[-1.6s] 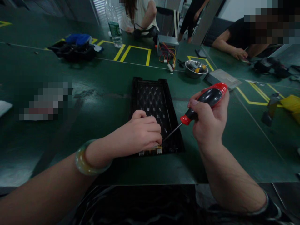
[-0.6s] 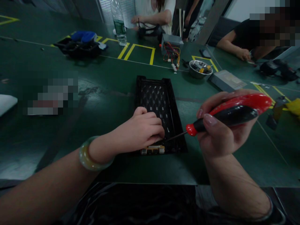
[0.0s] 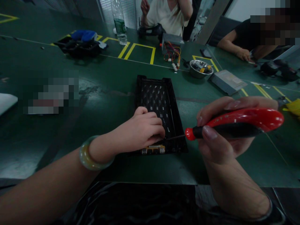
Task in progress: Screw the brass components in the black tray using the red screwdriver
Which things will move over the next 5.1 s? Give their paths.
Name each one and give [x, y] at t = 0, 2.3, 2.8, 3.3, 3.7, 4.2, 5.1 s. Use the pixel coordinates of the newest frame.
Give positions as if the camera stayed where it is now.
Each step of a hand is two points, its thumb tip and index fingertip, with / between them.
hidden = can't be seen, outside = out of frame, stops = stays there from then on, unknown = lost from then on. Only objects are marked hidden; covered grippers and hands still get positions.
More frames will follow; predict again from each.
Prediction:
red and black screwdriver: [221, 126] hidden [221, 129] [220, 125] [218, 127] [217, 128] [203, 116]
left hand: [161, 137]/[162, 137] [160, 145]/[161, 144] [161, 145]/[160, 144] [161, 144]/[161, 144] stops

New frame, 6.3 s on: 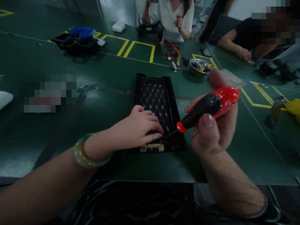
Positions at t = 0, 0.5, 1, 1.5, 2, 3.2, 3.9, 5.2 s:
red and black screwdriver: [200, 112] [221, 109] [226, 110] [230, 111] [232, 111] hidden [220, 114] hidden
left hand: [162, 136]/[162, 135] [162, 139]/[165, 135] [164, 139]/[167, 141] [165, 143]/[168, 141] [166, 145]/[168, 142] stops
right hand: [196, 123]/[216, 75] [227, 122]/[251, 70] unknown

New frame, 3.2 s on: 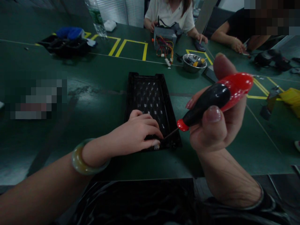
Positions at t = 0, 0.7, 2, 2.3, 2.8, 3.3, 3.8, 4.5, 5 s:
red and black screwdriver: hidden [206, 107] hidden [197, 108] [183, 107] [203, 108] [193, 100] [224, 93] [223, 83]
left hand: [161, 143]/[162, 141] [162, 144]/[162, 142] [162, 143]/[162, 141] [162, 144]/[162, 142] [161, 142]/[161, 141] [162, 142]/[163, 141] [162, 142]/[161, 141] [162, 142]/[162, 141] [156, 117]/[157, 121]

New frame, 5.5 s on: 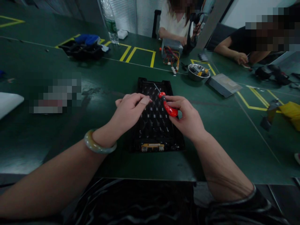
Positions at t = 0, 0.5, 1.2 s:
red and black screwdriver: [165, 102] [160, 110] [160, 109]
left hand: [147, 97]/[150, 102] [145, 99]/[146, 100] [138, 107]/[137, 91]
right hand: [171, 115]/[167, 106] [170, 120]/[157, 113] [172, 113]/[174, 113]

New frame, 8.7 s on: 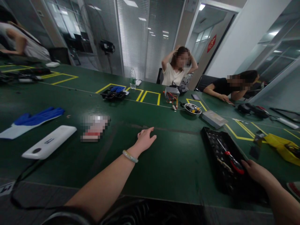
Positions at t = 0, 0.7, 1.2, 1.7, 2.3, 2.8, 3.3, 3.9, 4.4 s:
red and black screwdriver: [230, 157] [175, 141] [167, 138] stops
black plastic tray: [227, 159] [173, 146] [164, 142] stops
brass connector component: [225, 165] [167, 151] [159, 147] [159, 147] [159, 146] [159, 145] [160, 165] stops
left hand: [156, 135]/[154, 128] [154, 129]/[155, 125] [153, 132]/[152, 124] stops
right hand: [241, 160]/[245, 161] [183, 148]/[186, 147] [172, 138]/[174, 135] [155, 164]/[151, 165] [161, 148]/[162, 147] [165, 145]/[164, 147] [166, 163]/[165, 166] [165, 166]/[165, 168] [163, 165]/[163, 167]

